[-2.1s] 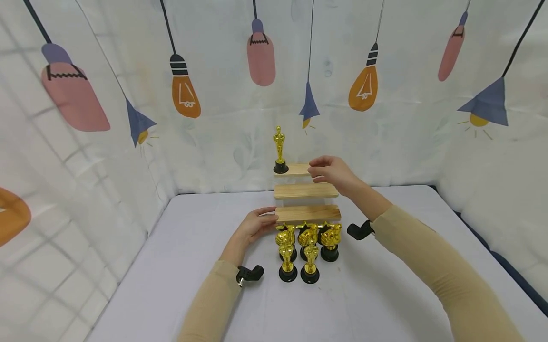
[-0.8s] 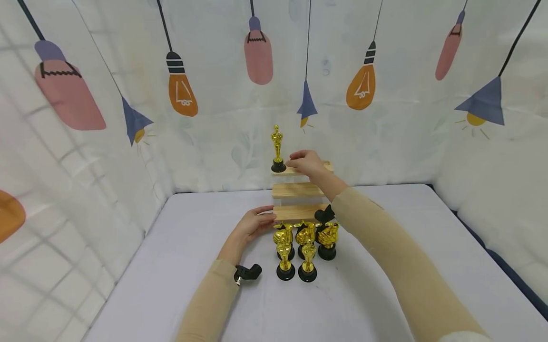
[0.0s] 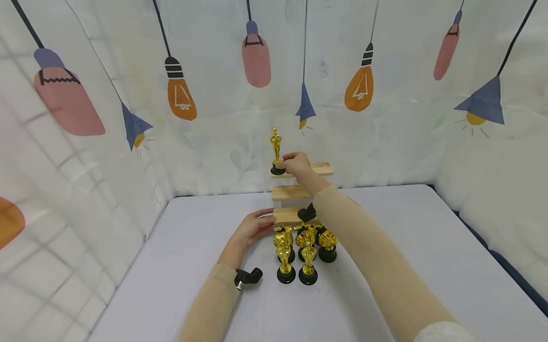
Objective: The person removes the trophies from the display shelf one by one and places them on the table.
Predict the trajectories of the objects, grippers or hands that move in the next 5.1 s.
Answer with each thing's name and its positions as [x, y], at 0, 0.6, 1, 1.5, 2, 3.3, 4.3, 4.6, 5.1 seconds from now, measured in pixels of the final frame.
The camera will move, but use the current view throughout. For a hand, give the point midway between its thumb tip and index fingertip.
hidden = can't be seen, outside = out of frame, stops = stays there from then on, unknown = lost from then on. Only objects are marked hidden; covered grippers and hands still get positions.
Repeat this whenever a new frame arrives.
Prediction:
gold statuette trophy with black base: [277, 152] [276, 151] [277, 151] [277, 148] [286, 143] [315, 156] [338, 181] [344, 187] [352, 204]
right hand: [271, 161] [269, 164] [268, 164] [271, 162] [279, 157] [306, 171] [329, 195] [334, 202] [343, 219]

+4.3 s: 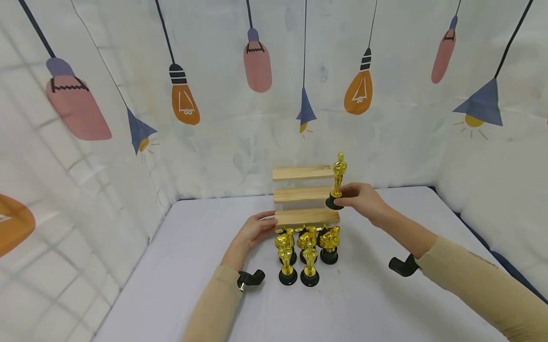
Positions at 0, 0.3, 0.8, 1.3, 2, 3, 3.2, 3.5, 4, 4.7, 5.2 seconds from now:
gold statuette trophy with black base: [338, 182] [344, 189] [352, 206] [355, 218] [352, 238] [339, 255] [338, 257] [337, 263] stops
left hand: [268, 218] [268, 218] [268, 217] [268, 217] [268, 218] [268, 218] [268, 218] [268, 218] [268, 218] [234, 218] [219, 218]
right hand: [330, 197] [335, 204] [343, 220] [347, 234] [344, 255] [332, 270] [331, 271] [328, 274] [336, 272] [381, 219] [394, 216]

